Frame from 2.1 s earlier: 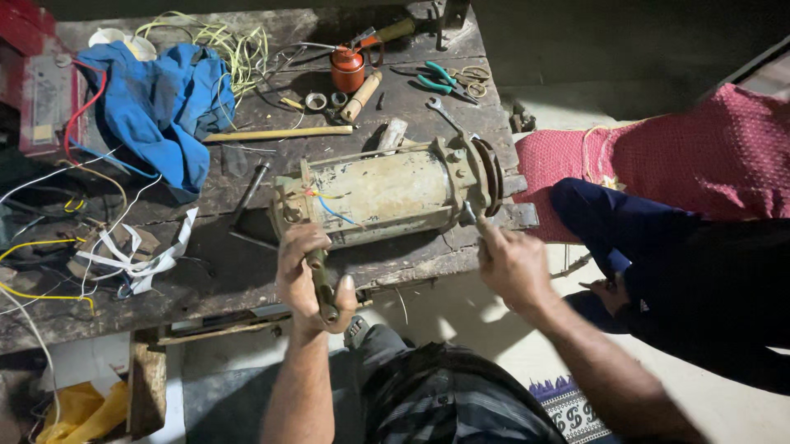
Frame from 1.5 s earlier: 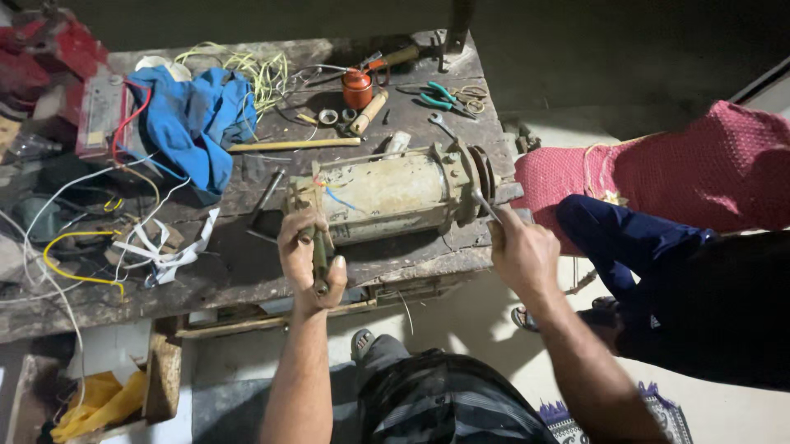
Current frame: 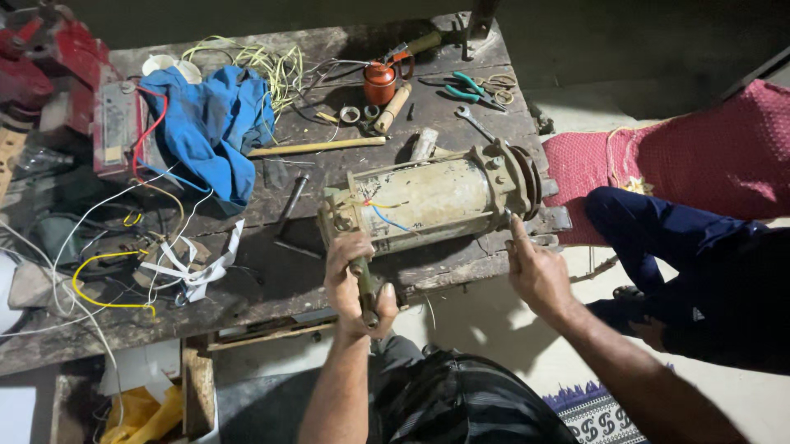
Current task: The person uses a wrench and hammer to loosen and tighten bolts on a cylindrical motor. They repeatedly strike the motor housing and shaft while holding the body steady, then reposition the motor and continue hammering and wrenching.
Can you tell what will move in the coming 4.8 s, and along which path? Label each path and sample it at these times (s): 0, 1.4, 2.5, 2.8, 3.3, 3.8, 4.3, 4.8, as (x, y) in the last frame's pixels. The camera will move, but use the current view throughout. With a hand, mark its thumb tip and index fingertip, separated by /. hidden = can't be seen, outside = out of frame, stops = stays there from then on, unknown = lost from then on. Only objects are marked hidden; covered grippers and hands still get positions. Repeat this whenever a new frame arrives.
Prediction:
beige cylindrical motor: (430, 197) (430, 197) (430, 197) (430, 197) (439, 202) (433, 210) (434, 216) (433, 268)
small silver wrench: (511, 224) (540, 246) hidden hidden (489, 112) (496, 138) stops
dark three-way socket wrench: (365, 286) (302, 229) (276, 220) (269, 218) stops
wooden-handled hammer: (426, 146) (426, 146) (462, 159) (464, 151) (454, 123) stops
larger steel open-end wrench: (476, 125) (476, 125) (476, 125) (476, 125) (460, 105) (451, 111) stops
left hand: (385, 284)/(365, 247) (313, 233)/(303, 222) (308, 201)/(291, 181) (301, 216)/(295, 213) (319, 214)/(335, 207) (327, 210)/(337, 202) (334, 217)/(336, 201) (322, 274)/(330, 253)
right hand: (509, 248)/(517, 214) (546, 258)/(541, 249) (519, 175)/(519, 168) (495, 157)/(510, 140) (476, 136)/(494, 103) (495, 169)/(502, 155) (511, 169)/(509, 156) (532, 243)/(549, 218)

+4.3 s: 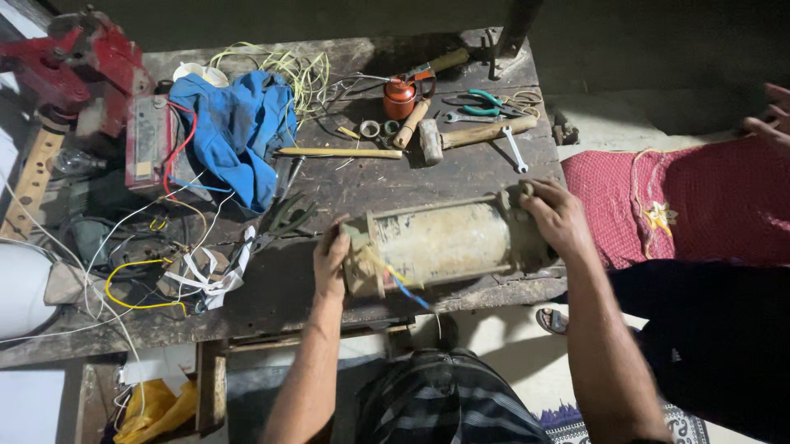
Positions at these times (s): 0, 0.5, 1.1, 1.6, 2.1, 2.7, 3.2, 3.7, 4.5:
beige cylindrical motor: (444, 242) (439, 295) (449, 328) (446, 273) (442, 246) (437, 254) (449, 262) (457, 257) (459, 252)
left hand: (343, 235)/(346, 216) (328, 294)/(338, 270) (330, 340)/(336, 300) (334, 282)/(341, 260) (336, 249)/(340, 234) (284, 276)/(285, 274) (403, 231)/(399, 215) (442, 210)/(434, 198) (443, 219)/(439, 218)
right hand: (528, 198)/(526, 183) (543, 276)/(563, 251) (532, 344)/(574, 322) (532, 291)/(568, 269) (529, 266)/(561, 246) (566, 270)/(570, 252) (546, 216)/(544, 209) (560, 203)/(562, 194) (515, 226)/(512, 210)

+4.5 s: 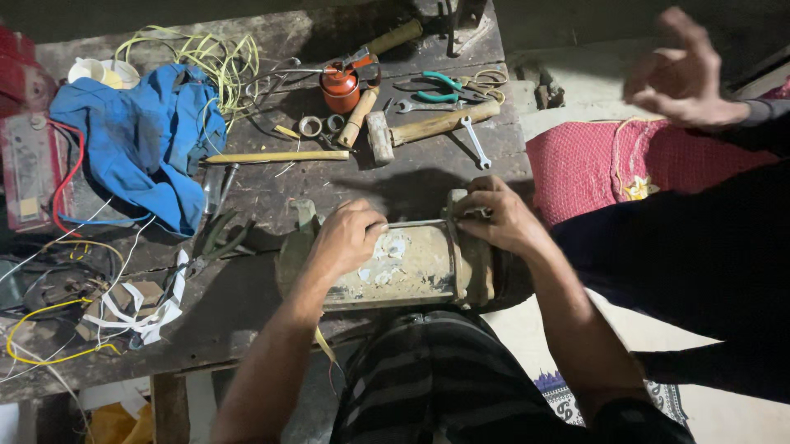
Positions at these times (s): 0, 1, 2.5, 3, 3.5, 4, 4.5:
beige cylindrical motor: (401, 261) (381, 270) stops
small silver wrench: (475, 142) (477, 165) (512, 223) (515, 228) (462, 243) (456, 233) (466, 204)
dark three-way socket wrench: (220, 241) (210, 257) (259, 223) (284, 216) (270, 209) stops
left hand: (384, 226)/(382, 223) (198, 283)/(188, 280) (260, 245)/(237, 192) (292, 228)/(279, 188) (286, 214)/(232, 169) (290, 212)/(255, 170) (283, 211)/(252, 170)
right hand: (462, 228)/(458, 210) (489, 169)/(496, 170) (539, 218)/(535, 223) (545, 225)/(542, 229) (481, 249)/(486, 245) (473, 234)/(474, 229) (449, 166)/(450, 160)

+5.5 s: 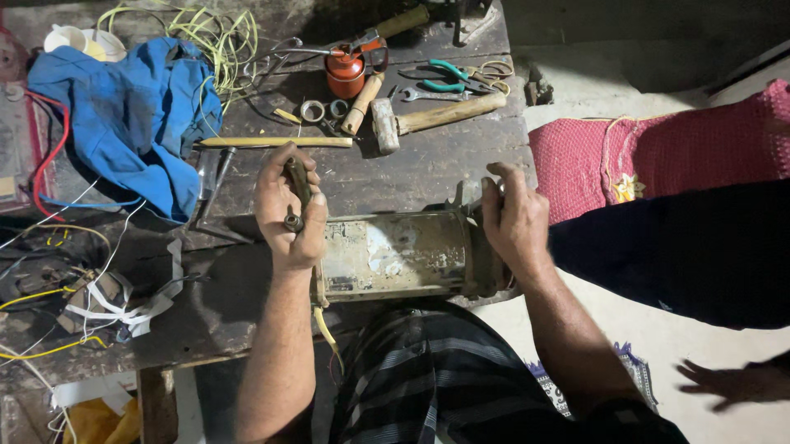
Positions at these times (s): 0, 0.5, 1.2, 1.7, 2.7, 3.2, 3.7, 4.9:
small silver wrench: (486, 202) hidden hidden hidden (477, 207) (474, 195) (471, 186) hidden
dark three-way socket wrench: (299, 190) (293, 183) (296, 186) (298, 190) (297, 183) (297, 180) (296, 169) (297, 166)
left hand: (317, 195)/(290, 148) (311, 195)/(289, 147) (318, 195)/(292, 144) (318, 200)/(292, 149) (318, 197)/(295, 142) (317, 195)/(297, 140) (317, 187)/(299, 132) (316, 185)/(297, 130)
right hand: (488, 181)/(494, 167) (479, 131)/(477, 131) (505, 183)/(510, 165) (480, 167)/(482, 149) (494, 164)/(490, 150) (482, 158)/(477, 144) (457, 127)/(453, 118) (479, 152)/(470, 152)

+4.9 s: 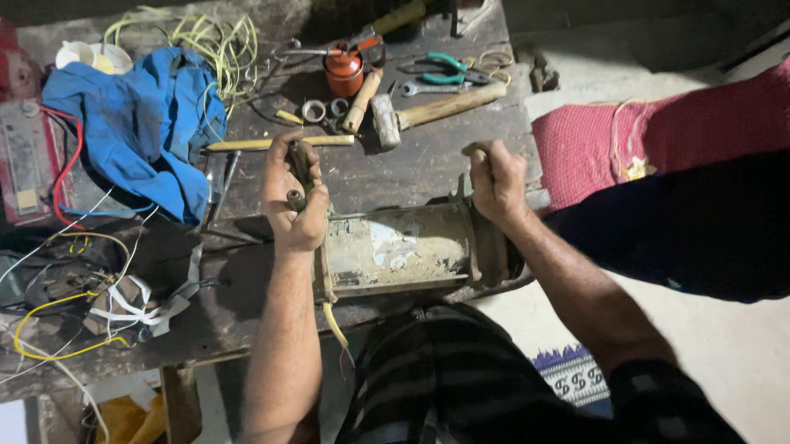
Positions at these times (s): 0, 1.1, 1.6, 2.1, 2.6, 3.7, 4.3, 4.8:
small silver wrench: hidden (482, 189) (475, 211) (474, 203) (473, 196) (473, 155) (454, 166) (454, 166)
dark three-way socket wrench: (300, 173) (298, 178) (297, 174) (302, 174) (307, 171) (256, 249) (270, 262) (261, 264)
wooden-handled hammer: (433, 111) (433, 111) (433, 111) (433, 111) (433, 111) (440, 116) (404, 92) (290, 150)
left hand: (318, 190)/(298, 138) (319, 192)/(301, 142) (325, 187)/(304, 137) (326, 192)/(309, 142) (331, 189)/(316, 136) (270, 243)/(253, 236) (289, 274)/(272, 259) (283, 277)/(263, 264)
right hand: (476, 151)/(468, 152) (499, 121)/(486, 127) (489, 164)/(480, 162) (475, 150)/(467, 157) (470, 129)/(463, 143) (477, 129)/(469, 99) (418, 97)/(408, 81) (291, 156)/(282, 146)

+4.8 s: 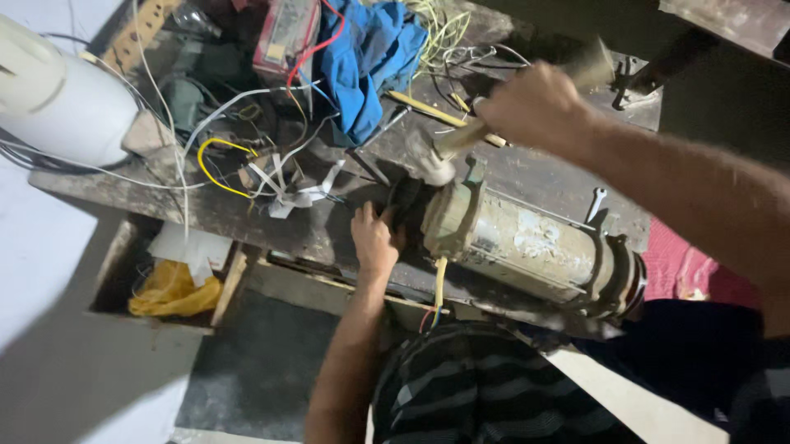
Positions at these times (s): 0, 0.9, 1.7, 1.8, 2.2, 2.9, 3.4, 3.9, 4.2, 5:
dark three-way socket wrench: (402, 201) (399, 195) (406, 198) (420, 193) (437, 185) (437, 185) (437, 185) (437, 185) (437, 185) (394, 208)
wooden-handled hammer: (500, 118) (480, 77) (659, 295) (636, 295) (745, 313) (616, 271) (637, 277) outside (633, 273) (585, 165)
left hand: (400, 224)/(391, 204) (400, 220)/(390, 203) (388, 207)/(377, 196) (401, 200)/(397, 188) (470, 222)/(454, 183) (465, 216)/(454, 187) (469, 214)/(460, 187) (464, 214)/(455, 189) (463, 215)/(453, 188) (379, 225)/(365, 210)
right hand: (509, 122)/(505, 111) (502, 84)/(492, 61) (626, 321)/(650, 314) (619, 329)/(642, 317) (676, 313)/(695, 332) (607, 311)/(632, 306) (645, 299)/(651, 304) (742, 301)/(772, 304) (634, 321)/(650, 294) (587, 183)/(599, 170)

